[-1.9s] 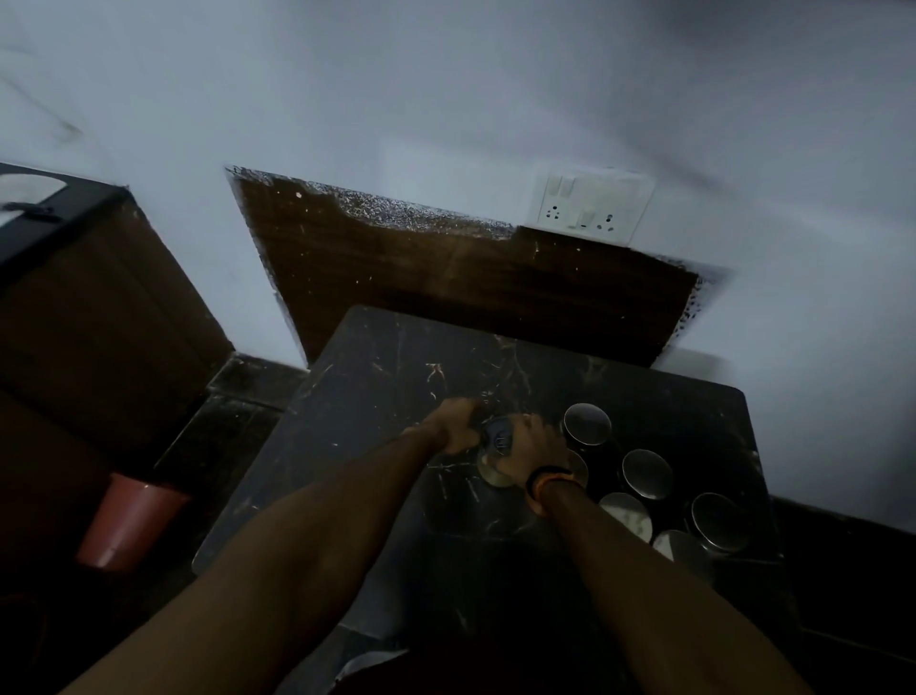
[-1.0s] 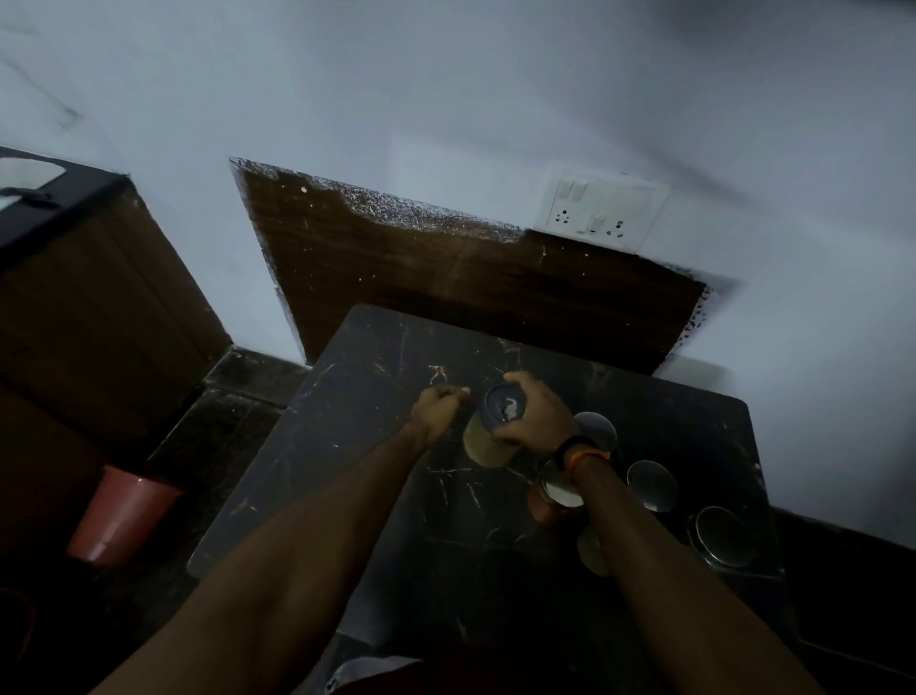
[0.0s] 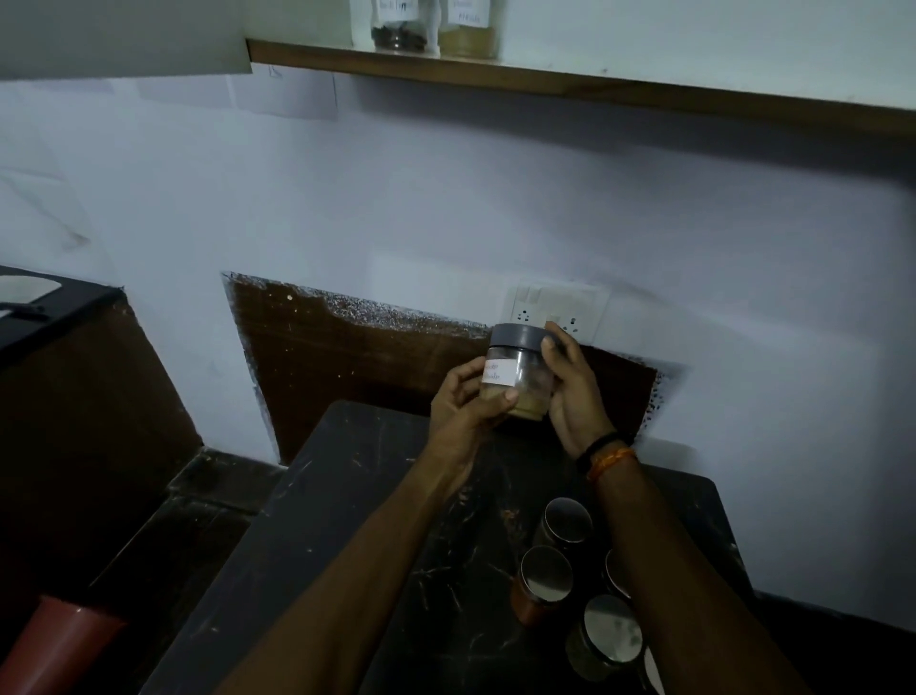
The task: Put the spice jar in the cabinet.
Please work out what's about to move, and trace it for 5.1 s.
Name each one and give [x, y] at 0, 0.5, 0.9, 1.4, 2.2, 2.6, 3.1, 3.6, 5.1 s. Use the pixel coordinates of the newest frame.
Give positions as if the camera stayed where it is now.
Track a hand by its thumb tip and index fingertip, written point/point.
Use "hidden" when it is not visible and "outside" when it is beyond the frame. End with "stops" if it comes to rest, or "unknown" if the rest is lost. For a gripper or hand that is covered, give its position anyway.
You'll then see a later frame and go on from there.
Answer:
grey-lidded coriander powder jar: [518, 373] [556, 306] [578, 229] [608, 114] [604, 69] [599, 45] outside [543, 24] [532, 32]
left hand: [515, 397]/[491, 364] [543, 353]/[525, 290] [579, 272]/[548, 187] [618, 163]/[583, 34] outside outside outside outside outside
right hand: [540, 343]/[545, 327] [595, 276]/[584, 258] [631, 180]/[617, 168] [675, 12]/[649, 17] outside outside [668, 20]/[667, 57] [671, 41]/[667, 92] [670, 42]/[668, 86]

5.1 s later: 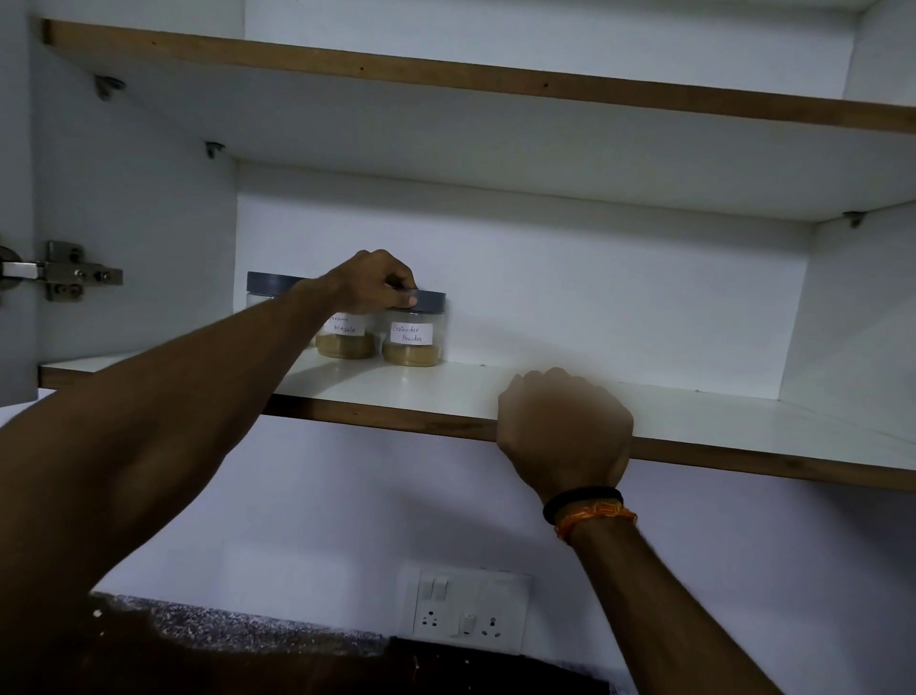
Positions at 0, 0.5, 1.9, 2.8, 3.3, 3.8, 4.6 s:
left hand: [410, 299]/[409, 300] [407, 331]/[409, 294] outside outside outside outside outside
right hand: [527, 378]/[535, 412] [529, 380]/[537, 415] outside outside outside outside outside

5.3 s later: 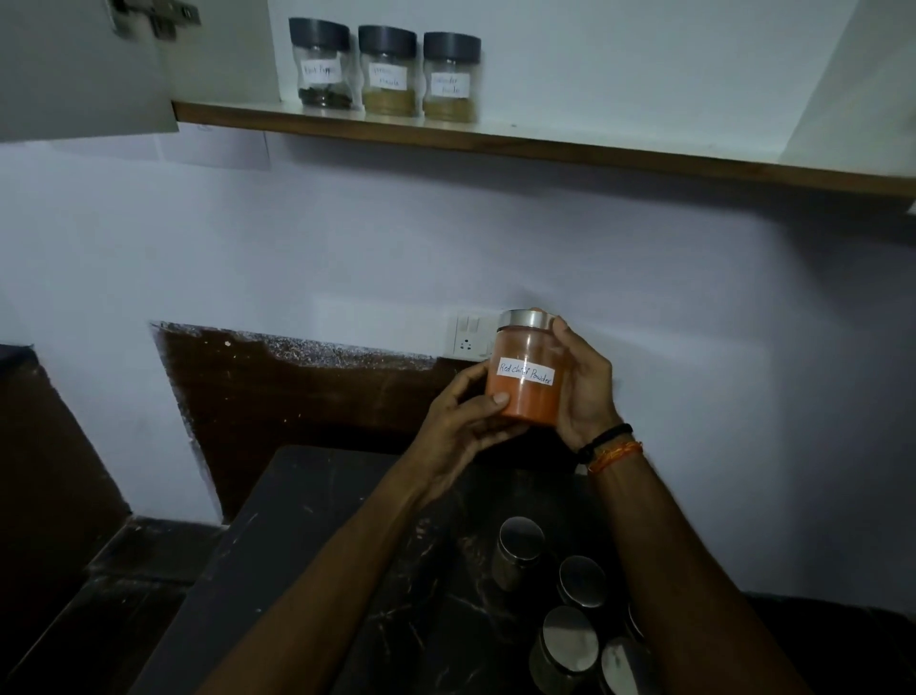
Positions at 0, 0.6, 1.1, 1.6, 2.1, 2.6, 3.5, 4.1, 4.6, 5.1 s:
steel-lidded red chilli powder jar: [527, 368] [546, 250] [573, 138] [573, 38] [542, 54] [525, 83] [511, 87] stops
left hand: [510, 402]/[504, 365] [525, 278]/[519, 247] [580, 93]/[559, 95] outside [549, 22]/[544, 1] [533, 54]/[530, 30] [516, 60]/[515, 36] [516, 62]/[514, 38] [532, 71]/[531, 37] [565, 163]/[568, 124]
right hand: [555, 327]/[528, 326] [568, 199]/[550, 200] [597, 57]/[570, 76] outside/[610, 11] [617, 112]/[621, 154] [626, 113]/[625, 151] [627, 110]/[625, 148] [629, 108]/[627, 143] [628, 115]/[623, 154] [602, 158]/[609, 158]

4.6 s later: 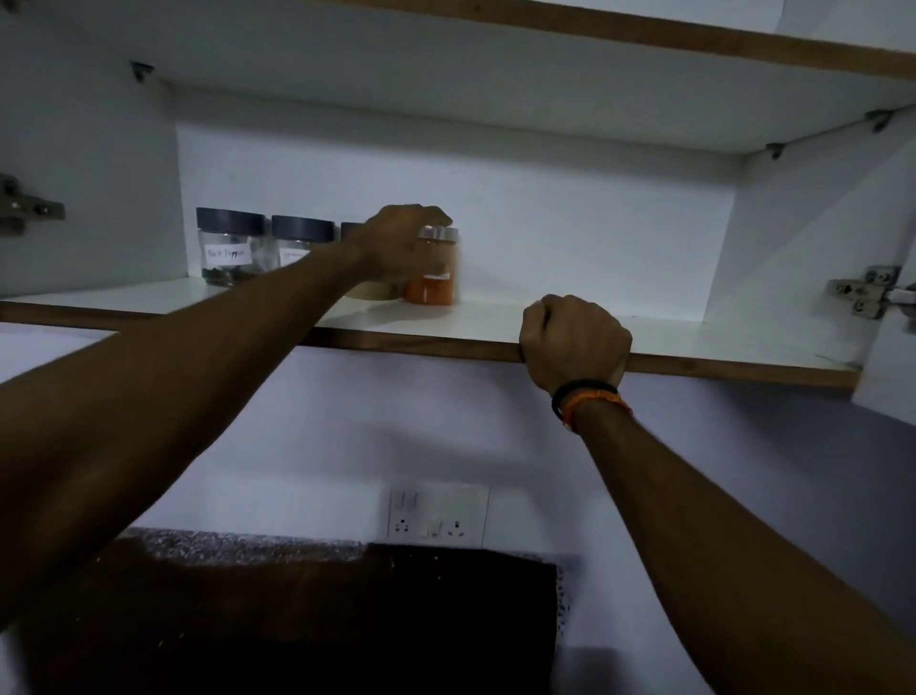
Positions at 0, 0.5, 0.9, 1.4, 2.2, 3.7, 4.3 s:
left hand: [446, 259]/[444, 228] [483, 361]/[484, 317] [480, 500]/[483, 442] outside outside outside outside
right hand: [548, 305]/[549, 342] [525, 352]/[535, 346] [513, 490]/[513, 418] outside outside outside outside

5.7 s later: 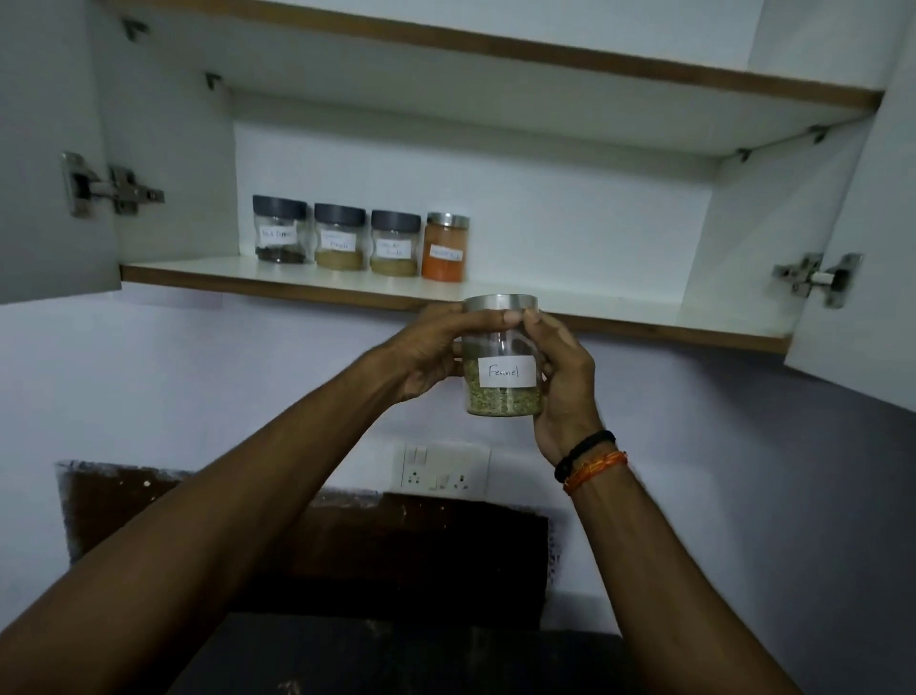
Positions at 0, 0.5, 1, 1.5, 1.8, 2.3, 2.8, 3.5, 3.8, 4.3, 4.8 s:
steel-lidded fennel jar: [501, 357] [510, 253] [499, 249] [496, 263] stops
left hand: [511, 323]/[512, 319] [526, 208]/[524, 219] [513, 215]/[508, 215] [510, 238]/[501, 236] [509, 235]/[505, 222] [505, 239]/[503, 223] [504, 239]/[500, 231] [508, 264]/[503, 232] [511, 315]/[506, 280] [471, 541]/[475, 514] outside
right hand: [527, 314]/[515, 312] [539, 211]/[524, 213] [547, 271]/[548, 292] [552, 279]/[550, 302] [552, 278]/[551, 302] [553, 278]/[552, 302] [552, 280]/[552, 303] [552, 290]/[555, 312] [538, 301]/[542, 323] [523, 489]/[516, 452] outside

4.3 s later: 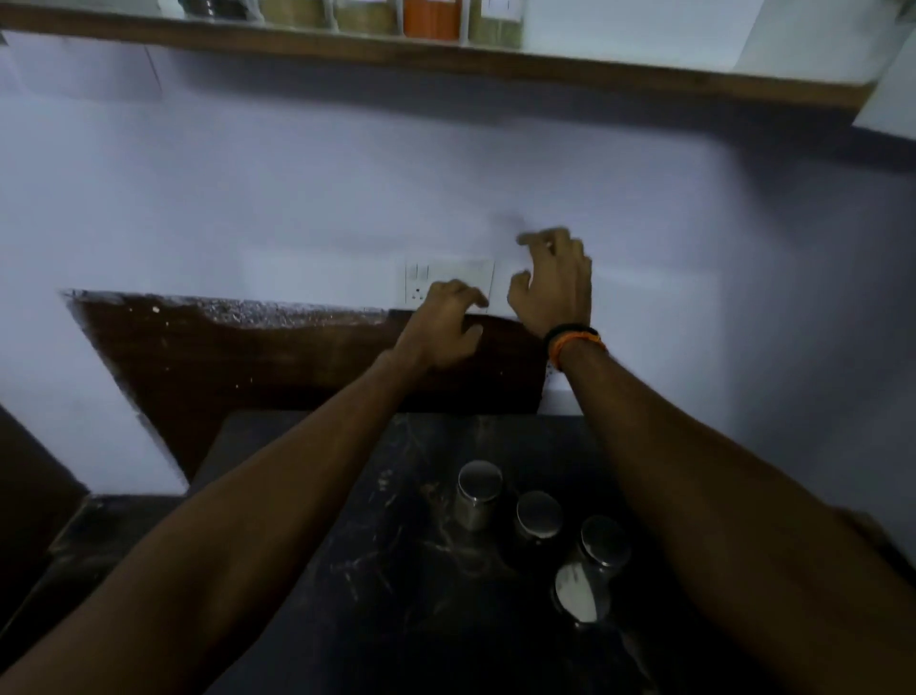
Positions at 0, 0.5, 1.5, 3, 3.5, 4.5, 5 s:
steel-lidded cinnamon jar: [477, 494] [477, 494] [463, 497] [481, 390] [490, 343] [544, 133] [560, 100]
left hand: [476, 331]/[479, 308] [452, 510]/[455, 501] [423, 504]/[430, 503] [462, 416]/[459, 387] [474, 375]/[456, 332] [507, 133]/[504, 107] [577, 18]/[559, 45]
right hand: [529, 280]/[523, 244] [490, 487]/[491, 466] [454, 502]/[462, 460] [499, 355]/[478, 351] [508, 297]/[499, 285] [586, 59]/[570, 50] [606, 5]/outside

